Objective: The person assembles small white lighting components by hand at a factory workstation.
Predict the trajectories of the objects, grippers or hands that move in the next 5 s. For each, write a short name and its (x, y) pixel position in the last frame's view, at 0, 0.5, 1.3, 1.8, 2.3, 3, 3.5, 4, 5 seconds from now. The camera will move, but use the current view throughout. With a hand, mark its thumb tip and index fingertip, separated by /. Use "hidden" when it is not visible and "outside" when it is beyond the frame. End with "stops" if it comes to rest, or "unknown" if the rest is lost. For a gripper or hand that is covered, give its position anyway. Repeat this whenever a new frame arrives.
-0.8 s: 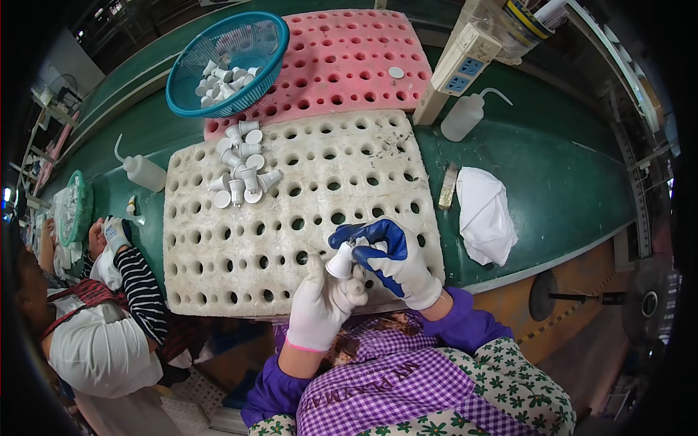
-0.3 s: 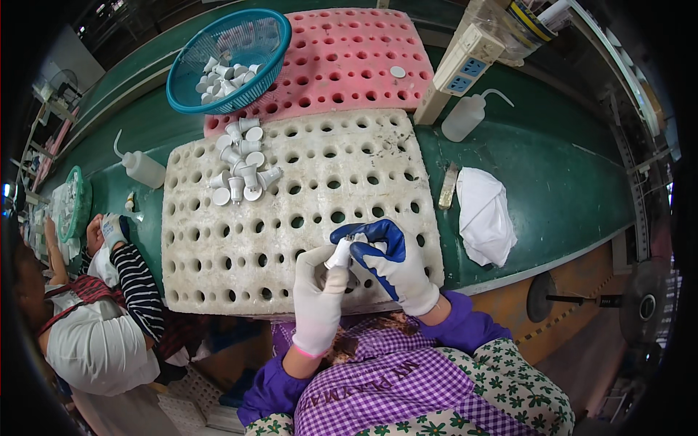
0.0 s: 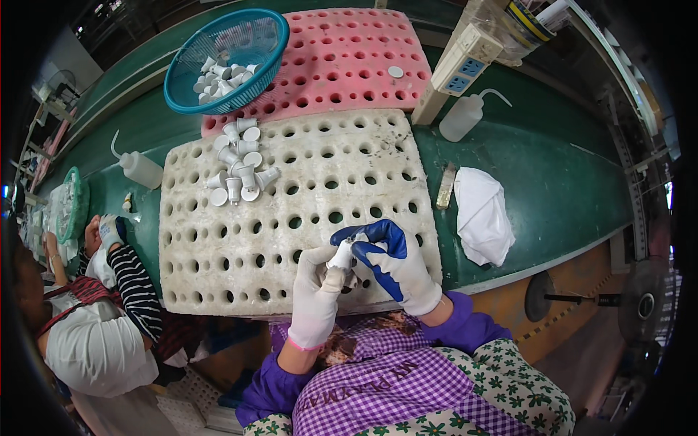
white lamp cup with metal pins: (342, 255) (345, 257) (349, 259) (345, 254) (343, 257) (334, 248) (244, 37) hidden hidden
white lamp cup with metal pins: (246, 177) (246, 177) (246, 177) (246, 177) (246, 177) (246, 177) (246, 177) (248, 166) (355, 239)
small whitish wiping cloth: (372, 244) (374, 239) (375, 241) (372, 239) (368, 236) (360, 215) (364, 214) (361, 213) hidden
left hand: (344, 266)/(336, 252) (322, 258)/(354, 253) (317, 256)/(356, 256) (356, 270)/(340, 247) (359, 268)/(342, 243) (347, 259)/(329, 239) (234, 103)/(210, 84) (263, 184)/(257, 168) (366, 261)/(349, 228)
right hand: (359, 247)/(356, 238) (362, 247)/(363, 237) (365, 251)/(368, 242) (364, 247)/(363, 236) (356, 240)/(354, 230) (358, 225)/(355, 216) (354, 218)/(353, 209) (351, 220)/(355, 197) (350, 229)/(345, 217)

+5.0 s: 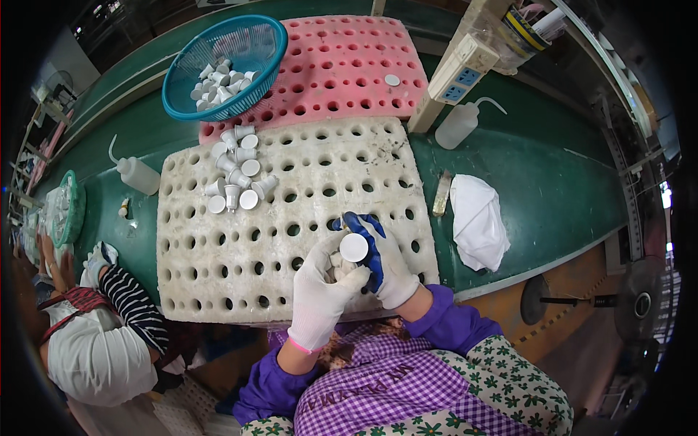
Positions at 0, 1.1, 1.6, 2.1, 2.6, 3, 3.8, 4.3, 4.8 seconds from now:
white lamp cup with metal pins: (353, 247) (347, 255) (340, 262) (350, 256) (352, 254) (349, 256) (328, 259) (322, 257) (293, 203)
small whitish wiping cloth: hidden hidden hidden hidden hidden (355, 211) (358, 225) (353, 234) (353, 210)
left hand: (364, 269)/(346, 237) (345, 265)/(347, 246) (355, 262)/(346, 248) (327, 249)/(346, 257) (330, 254)/(347, 248) (334, 259)/(348, 248) (303, 264)/(330, 253) (328, 268)/(311, 248) (295, 211)/(281, 197)
right hand: (348, 238)/(343, 226) (344, 236)/(341, 226) (344, 228)/(341, 224) (353, 227)/(346, 222) (356, 227)/(347, 221) (355, 221)/(356, 211) (361, 229)/(353, 224) (353, 242)/(346, 231) (352, 222)/(348, 211)

